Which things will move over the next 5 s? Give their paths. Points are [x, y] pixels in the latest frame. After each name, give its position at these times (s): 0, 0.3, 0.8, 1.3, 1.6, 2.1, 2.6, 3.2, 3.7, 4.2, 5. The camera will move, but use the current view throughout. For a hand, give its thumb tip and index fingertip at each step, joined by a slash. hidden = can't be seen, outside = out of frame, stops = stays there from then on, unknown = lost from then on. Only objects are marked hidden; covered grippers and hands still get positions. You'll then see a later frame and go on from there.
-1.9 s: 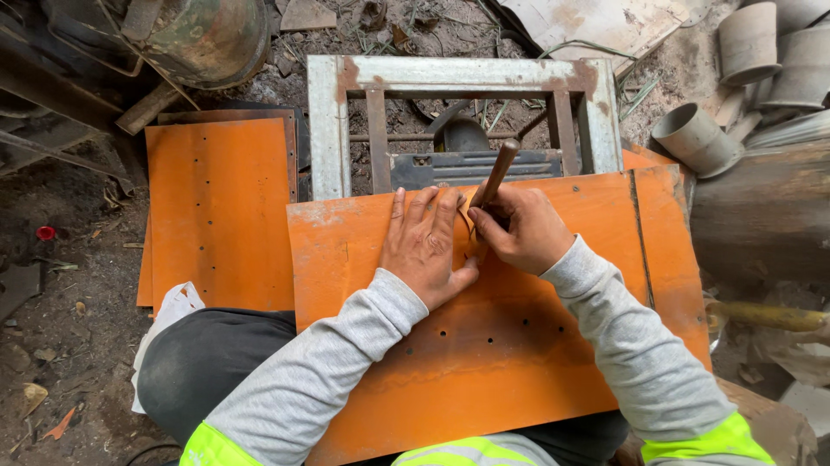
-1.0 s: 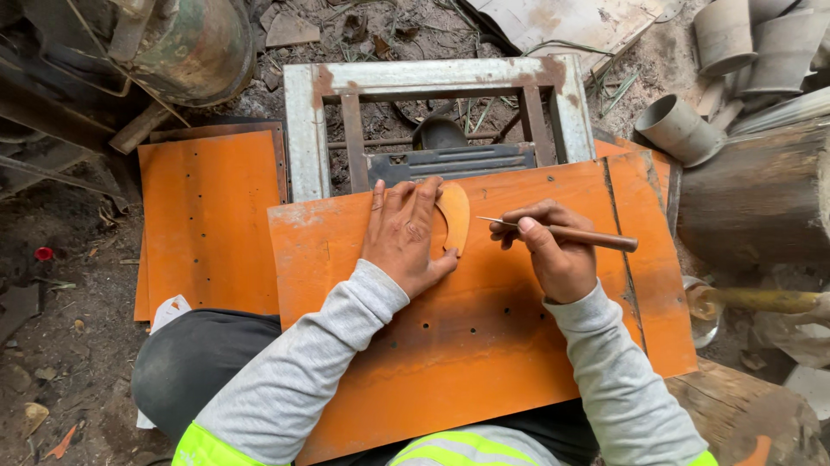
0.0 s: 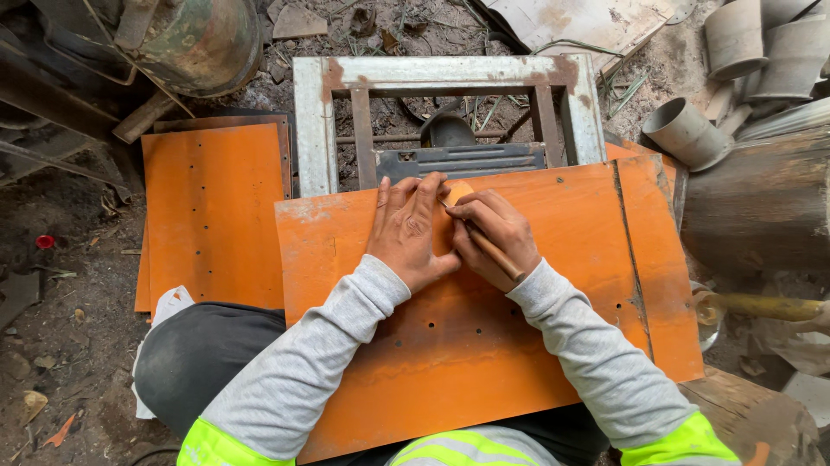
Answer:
wooden-handled scribing awl: [482, 242] [491, 252] [552, 255] [550, 265] [522, 306] [606, 253] [665, 178] [585, 220] [516, 243] stops
small curved orange template: [458, 198] [461, 210] [466, 209] [490, 285] [464, 279] [564, 231] [638, 158] [543, 201] [495, 200] stops
large orange sheet with drilled holes: [488, 303] [488, 303] [488, 303] [488, 303] [488, 303] [498, 289] stops
left hand: [454, 253]/[440, 175] [459, 249]/[440, 174] [472, 256]/[459, 231] [464, 319]/[465, 298] [444, 293]/[450, 282] [341, 237]/[328, 214] [297, 230]/[278, 227] [314, 218]/[274, 194] [448, 195]/[477, 167] [447, 195]/[479, 168] [439, 182]/[462, 171]
right hand: [457, 220]/[456, 211] [472, 234]/[469, 228] [527, 223]/[514, 219] [520, 236]/[520, 232] [488, 289]/[483, 268] [578, 227]/[579, 221] [659, 161]/[660, 156] [550, 194]/[556, 189] [496, 233]/[499, 205] [487, 237]/[497, 212] [489, 238]/[499, 212]

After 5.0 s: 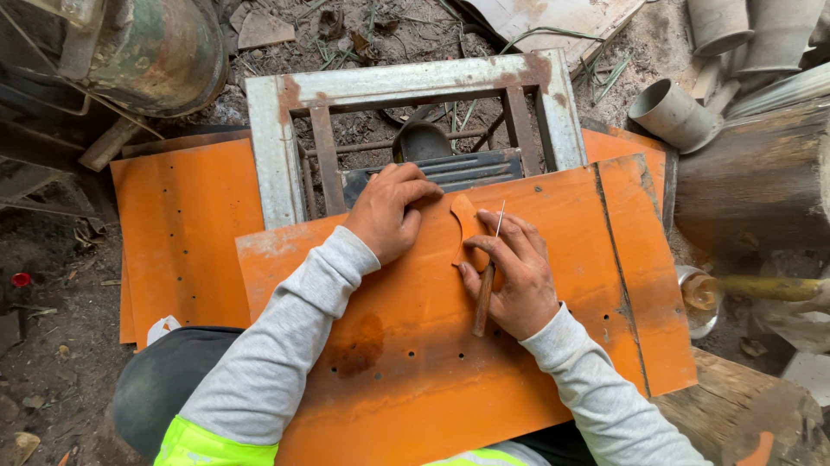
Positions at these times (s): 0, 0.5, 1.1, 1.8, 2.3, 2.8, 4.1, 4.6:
wooden-handled scribing awl: [489, 274] [497, 298] [487, 299] stops
small curved orange template: [469, 227] [481, 245] [469, 247] stops
large orange sheet with drilled holes: [472, 316] [471, 340] stops
left hand: [410, 209]/[433, 195] [407, 227]/[433, 215] [420, 234]/[451, 217] [421, 230]/[450, 215] [421, 231]/[451, 218] [413, 223]/[446, 211] [415, 219]/[447, 208] [352, 171]/[371, 149]
right hand: [464, 267]/[472, 241] [481, 282]/[485, 258] [466, 287]/[472, 263] [465, 294]/[466, 266] stops

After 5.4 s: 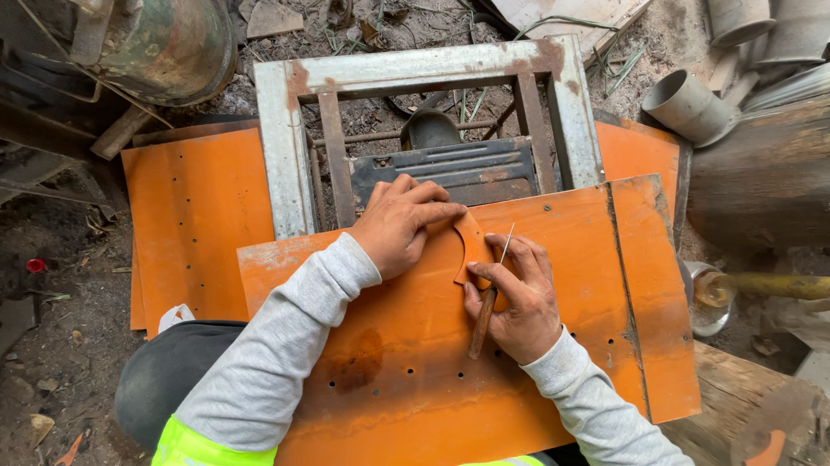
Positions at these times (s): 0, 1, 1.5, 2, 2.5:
left hand: [421, 224]/[460, 208] [449, 278]/[470, 251] [447, 269]/[466, 253] stops

